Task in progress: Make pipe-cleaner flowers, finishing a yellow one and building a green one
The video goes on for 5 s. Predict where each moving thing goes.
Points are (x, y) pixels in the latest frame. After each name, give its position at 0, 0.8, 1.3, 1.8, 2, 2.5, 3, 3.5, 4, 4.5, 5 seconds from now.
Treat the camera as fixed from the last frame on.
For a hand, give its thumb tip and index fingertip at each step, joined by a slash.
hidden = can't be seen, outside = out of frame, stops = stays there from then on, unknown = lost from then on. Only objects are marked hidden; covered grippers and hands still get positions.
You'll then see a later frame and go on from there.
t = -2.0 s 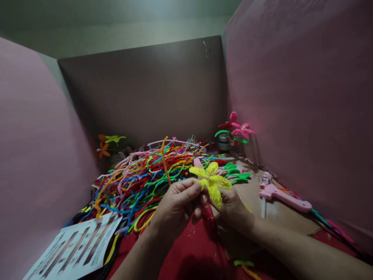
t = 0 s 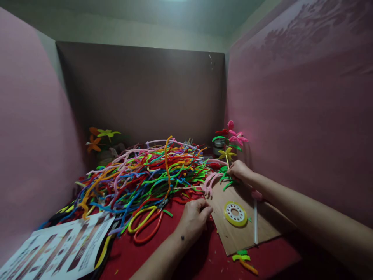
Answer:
orange pipe cleaner: (167, 162) (167, 162) (166, 162) (158, 157) (148, 146) (203, 184) (194, 185) (193, 184) (184, 188) (175, 196) (175, 201)
left hand: (211, 208)/(211, 216) (212, 211)/(214, 220) (176, 178)/(171, 176) (164, 158)/(163, 162) (158, 146)/(157, 149) (196, 188)/(197, 189) (169, 192)/(172, 192) (162, 190)/(161, 194) (151, 186)/(146, 192) (130, 184)/(131, 184) (124, 187)/(127, 185)
right hand: (225, 171)/(228, 174) (230, 170)/(235, 171) (200, 179)/(200, 186) (204, 185)/(201, 190) (203, 186)/(201, 192) (211, 172)/(202, 177) (211, 172)/(209, 178) (210, 175)/(208, 179) (201, 185)/(198, 193) (201, 190)/(199, 213) (200, 197)/(206, 218)

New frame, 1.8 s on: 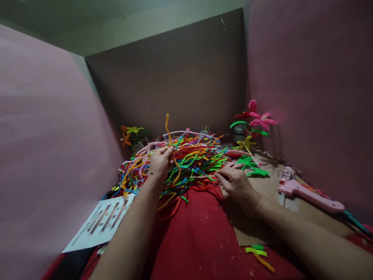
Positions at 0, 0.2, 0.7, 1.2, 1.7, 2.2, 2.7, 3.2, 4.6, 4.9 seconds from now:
orange pipe cleaner: (171, 148) (162, 138) (217, 173) (208, 173) (208, 173) (198, 177) (190, 184) (190, 188) (168, 149) (168, 149)
left hand: (175, 149)/(175, 153) (168, 138)/(168, 141) (208, 178)/(210, 178) (183, 180)/(186, 180) (175, 179)/(175, 181) (165, 175)/(162, 179) (149, 172)/(149, 172) (145, 174)/(146, 174) (125, 146)/(114, 138) (122, 159)/(114, 152)
right hand: (216, 175)/(215, 180) (216, 176)/(214, 182) (222, 162)/(214, 167) (225, 161)/(222, 168) (224, 165)/(222, 169) (211, 176)/(208, 182) (209, 181)/(210, 201) (208, 188)/(216, 207) (203, 219)/(206, 222) (205, 219)/(209, 224)

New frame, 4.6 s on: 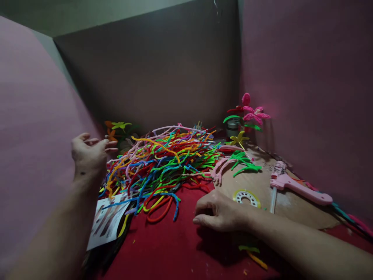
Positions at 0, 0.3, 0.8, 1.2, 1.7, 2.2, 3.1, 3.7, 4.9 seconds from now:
printed instruction sheet: (106, 220) (106, 220) (106, 220) (106, 220) (97, 214) (93, 215) (96, 223) stops
left hand: (105, 144)/(91, 136) (99, 160)/(90, 152) (58, 264)/(64, 261) (83, 257)/(92, 254) (84, 241)/(91, 236) (88, 237)/(97, 232) (91, 254)/(98, 252) (86, 253)/(88, 260) outside
right hand: (194, 221)/(197, 223) (196, 220)/(200, 226) (202, 213)/(204, 217) outside outside/(185, 275) (175, 268)/(187, 263) (175, 265)/(185, 272) (177, 265)/(187, 271) (172, 236)/(178, 244)

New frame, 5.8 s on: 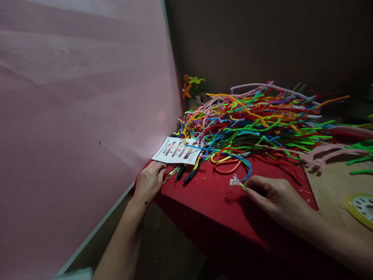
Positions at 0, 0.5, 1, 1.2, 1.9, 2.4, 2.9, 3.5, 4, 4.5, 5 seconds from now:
printed instruction sheet: (178, 150) (173, 145) (178, 151) (178, 151) (178, 151) (177, 147) (181, 151) (181, 145) (176, 132) (165, 176) hidden
white stamen bunch with green tie: (237, 182) (237, 182) (243, 175) (250, 168) (254, 173) stops
thin dark green wire stem: hidden hidden hidden hidden hidden hidden hidden hidden (168, 107) (160, 134) (199, 143)
left hand: (166, 169)/(168, 170) (166, 168)/(167, 171) (174, 171)/(175, 175) (179, 169)/(180, 173) (191, 169)/(195, 172) (179, 160)/(179, 163) (166, 158)/(167, 155) (165, 153)/(169, 152) (160, 119)/(162, 123) (156, 147)/(149, 155) (136, 214)/(143, 206)
right hand: (244, 189)/(246, 197) (246, 189)/(246, 197) (248, 182)/(250, 189) (249, 177)/(254, 182) (251, 182)/(255, 183) stops

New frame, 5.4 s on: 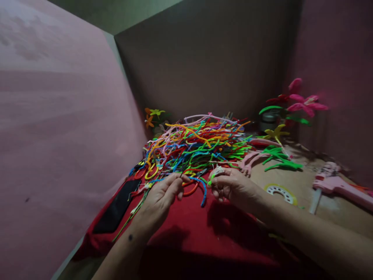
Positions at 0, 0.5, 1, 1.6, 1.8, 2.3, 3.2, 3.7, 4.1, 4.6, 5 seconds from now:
white stamen bunch with green tie: (216, 173) (236, 158) (233, 160) (232, 161) (232, 161) (237, 158) (234, 162) (228, 164) stops
thin dark green wire stem: (188, 176) hidden hidden hidden hidden (217, 173) (216, 183) hidden hidden hidden hidden
left hand: (182, 179)/(190, 180) (230, 166)/(228, 170) (228, 167)/(225, 174) (222, 171)/(226, 172) (221, 172)/(226, 175) (215, 164)/(218, 165) (227, 174)/(228, 172) (222, 173)/(226, 176) (223, 175)/(225, 179) (227, 174)/(228, 174) (225, 172)/(226, 178)
right hand: (212, 183)/(213, 182) (230, 165)/(231, 166) (230, 159)/(228, 162) (230, 160)/(226, 162) (230, 160)/(227, 163) (233, 157)/(234, 160) (229, 162)/(229, 169) (226, 168)/(223, 165) (227, 166)/(227, 171) (228, 167)/(230, 173) (229, 166)/(227, 166)

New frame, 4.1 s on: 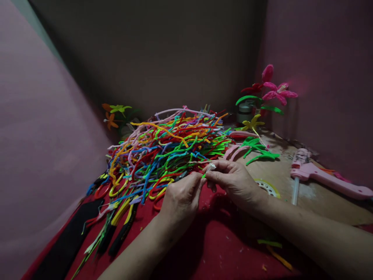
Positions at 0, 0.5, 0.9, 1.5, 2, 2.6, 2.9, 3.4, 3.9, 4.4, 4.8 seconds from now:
white stamen bunch with green tie: (209, 169) (213, 168) (211, 168) (212, 169) (207, 175) (210, 171) (210, 172) (210, 173) (208, 171) (205, 164) (207, 161)
left hand: (203, 182)/(206, 186) (208, 181)/(209, 180) (205, 180)/(207, 186) (208, 182)/(209, 182) (205, 181)/(209, 180) (199, 185)/(206, 181) (200, 186)/(204, 178) (201, 184)/(207, 186) (204, 180)/(206, 186) (204, 171)/(201, 174) (207, 169)/(204, 170)
right hand: (206, 173)/(207, 178) (207, 173)/(211, 179) (209, 172)/(207, 171) (207, 172)/(209, 177) (211, 169)/(209, 172) (206, 176)/(208, 173) (207, 174)/(208, 175) (208, 176)/(208, 175) (211, 173)/(208, 167) (255, 171)/(251, 172) (257, 194)/(250, 176)

